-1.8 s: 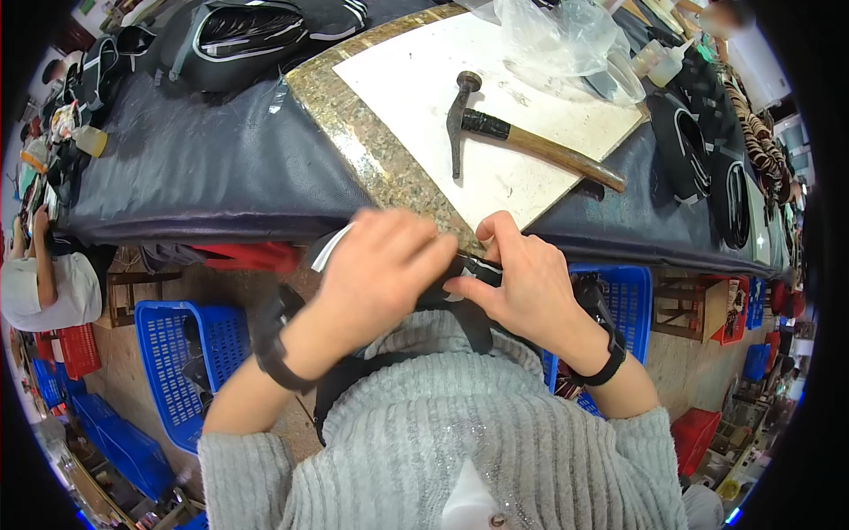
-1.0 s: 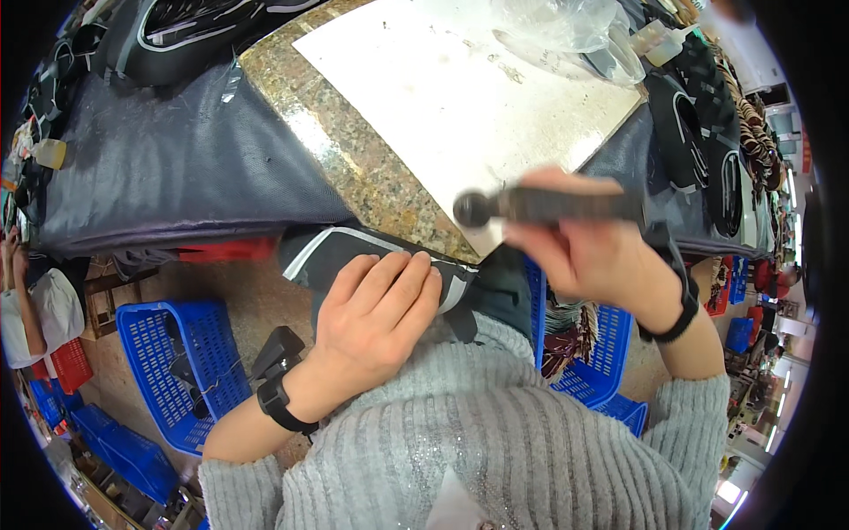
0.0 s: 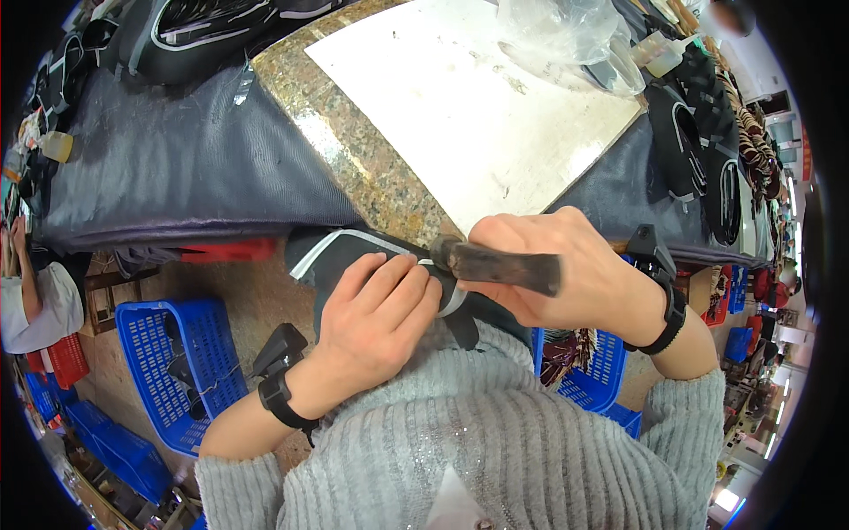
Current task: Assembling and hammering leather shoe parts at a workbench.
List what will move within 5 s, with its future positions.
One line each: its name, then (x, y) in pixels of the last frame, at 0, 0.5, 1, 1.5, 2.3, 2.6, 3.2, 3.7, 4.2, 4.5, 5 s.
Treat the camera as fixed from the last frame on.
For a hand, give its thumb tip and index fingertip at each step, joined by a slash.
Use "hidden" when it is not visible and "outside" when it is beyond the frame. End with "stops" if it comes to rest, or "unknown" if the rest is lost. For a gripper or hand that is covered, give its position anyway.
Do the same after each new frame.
hammer with wooden handle: (511, 265) (561, 148) (552, 59) stops
black shoe upper with grey trim: (378, 262) (420, 296) (139, 310) (465, 225) (470, 292) (472, 262) (500, 258) (531, 168) (534, 116) (564, 128) (656, 122)
left hand: (421, 306)/(430, 282) (409, 290)/(426, 260) (110, 313)/(77, 310) (441, 74)/outside (437, 174)/(466, 139) (449, 145)/(463, 124) (525, 98)/(534, 101) (541, 60)/(530, 42) outside outside (633, 127)/(637, 132)
right hand: (477, 278)/(486, 251) (496, 133)/(506, 104) (485, 91)/(469, 42) (485, 99)/(434, 90) (509, 142)/(498, 151) (518, 127)/(503, 133) (599, 135)/(569, 144) (586, 72)/(588, 70) (582, 22)/(576, 30) (665, 42)/(593, 22) (684, 158)/(663, 88)

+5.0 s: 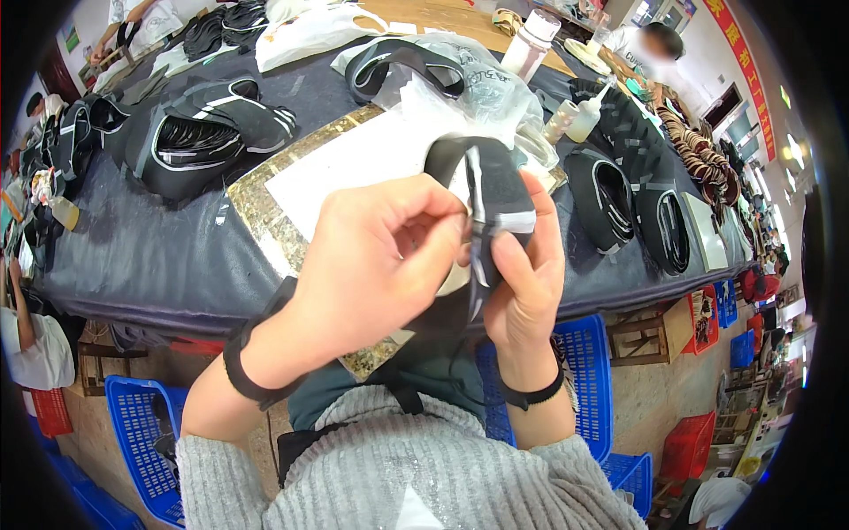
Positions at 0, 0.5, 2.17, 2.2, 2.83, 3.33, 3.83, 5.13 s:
black shoe upper with grey trim: (484, 212) (473, 246) (479, 258) (478, 257) (469, 249) (467, 262) (432, 343) (616, 209)
left hand: (453, 227)/(462, 228) (453, 253)/(454, 257) (453, 277)/(457, 286) (457, 284)/(458, 292) (460, 251)/(446, 274) (451, 248)/(475, 226) (422, 235)/(428, 221) (582, 173)/(591, 143)
right hand: (502, 234)/(514, 172) (517, 263)/(509, 180) (494, 269)/(492, 204) (494, 269)/(492, 204) unknown

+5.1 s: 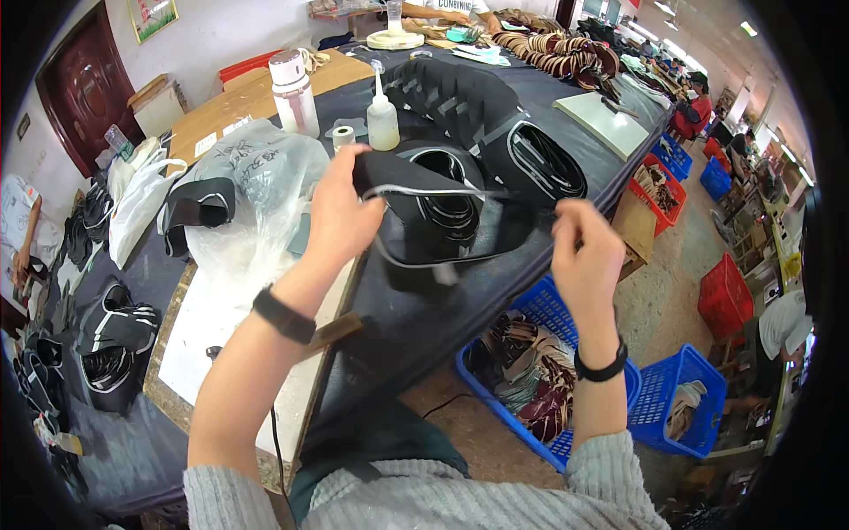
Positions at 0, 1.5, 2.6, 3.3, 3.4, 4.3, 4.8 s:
black shoe upper with grey trim: (438, 212) (437, 192) stops
black shoe upper with grey trim: hidden (83, 346) (92, 322) (90, 378) (100, 397) (148, 432) (141, 426)
left hand: (383, 198)/(373, 160) (275, 306)/(275, 270) (144, 327)/(137, 313) (133, 382)/(128, 369) (146, 396)/(143, 390) (195, 441)/(192, 437) (136, 406)/(140, 398)
right hand: (559, 220)/(560, 210) (429, 253)/(411, 216) (275, 167)/(253, 153) (145, 356)/(137, 332) (161, 381)/(151, 356) (214, 442)/(201, 423) (203, 391)/(191, 366)

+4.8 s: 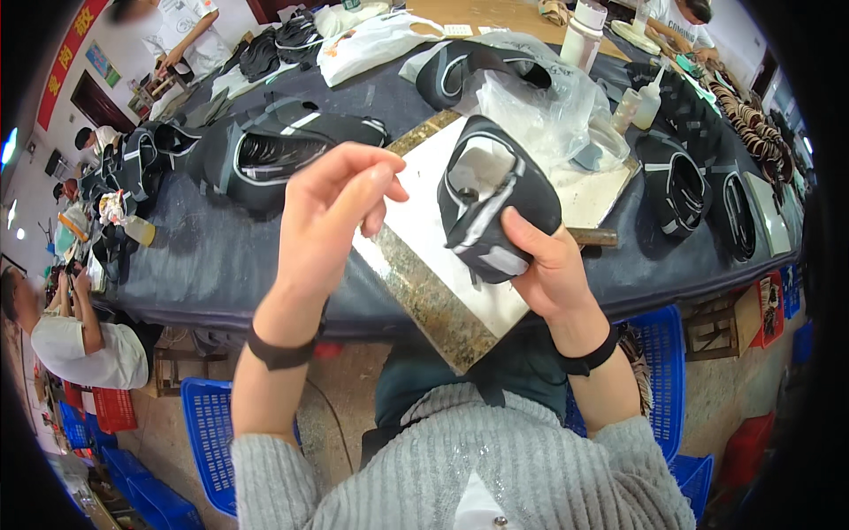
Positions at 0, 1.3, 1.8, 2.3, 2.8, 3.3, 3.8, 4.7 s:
black shoe upper with grey trim: (494, 199) (342, 240) (390, 419) (471, 358) (457, 339) (441, 337) (444, 340) (447, 334)
left hand: (397, 190)/(408, 185) (280, 134)/(296, 120) (351, 404)/(341, 362) (463, 352)/(461, 336) (459, 362)/(457, 347) (463, 359)/(451, 338) (459, 360)/(456, 328) (459, 365)/(458, 350)
right hand: (502, 217)/(487, 188) (464, 207)/(431, 214) (406, 420)/(408, 405) (494, 347)/(488, 333) (496, 351)/(480, 339) (478, 338)/(477, 331) (479, 344)/(479, 334) (498, 351)/(485, 340)

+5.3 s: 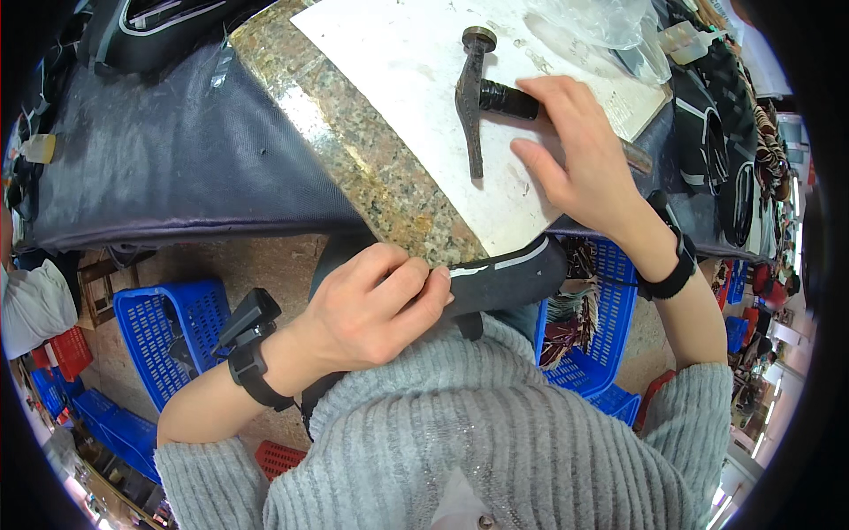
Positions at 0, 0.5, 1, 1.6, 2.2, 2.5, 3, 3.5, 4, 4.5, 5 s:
hammer with wooden handle: (541, 109) (579, 249) (577, 275) (553, 284) (536, 295) (542, 289) (545, 292) (575, 269) (542, 278) (528, 273) (575, 266)
black shoe upper with grey trim: (478, 282) (474, 290) (472, 291) (465, 293) (446, 292) (446, 293) (450, 300) (468, 286) (454, 286) stops
left hand: (423, 295)/(438, 276) (425, 292)/(436, 279) (431, 294)/(442, 276) (437, 294)/(435, 279) (431, 305)/(422, 277) (428, 302)/(411, 270) (424, 300)/(425, 283) (444, 286)/(446, 263) (423, 291)/(427, 271) (429, 292)/(428, 272) (434, 296)/(420, 271)
right hand: (534, 141)/(531, 103) (550, 287)/(542, 258) (563, 295)/(571, 274) (554, 301)/(565, 276) (536, 317)/(558, 287) (545, 303)/(555, 278) (540, 307)/(559, 279) (553, 301)/(569, 282) (550, 301)/(567, 278) (534, 293)/(561, 273) (532, 298)/(557, 271)

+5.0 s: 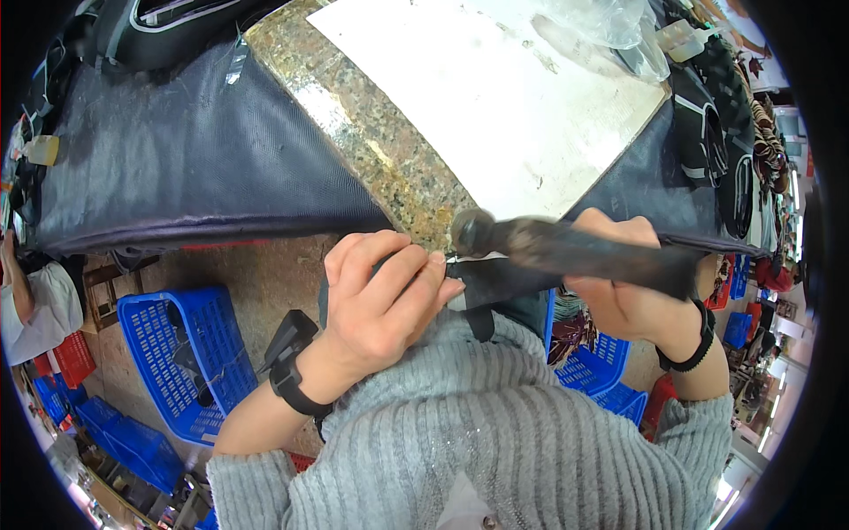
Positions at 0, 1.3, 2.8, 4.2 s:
hammer with wooden handle: (586, 254) (553, 273) (537, 285) (542, 274)
black shoe upper with grey trim: (471, 284) (469, 285) (440, 294) (456, 292)
left hand: (451, 289)/(438, 263) (443, 280)/(441, 260) (423, 281)/(408, 271) (416, 295)/(442, 269)
right hand: (548, 285)/(570, 259) (565, 291)/(576, 266) (540, 301)/(571, 273) (551, 292)/(572, 271)

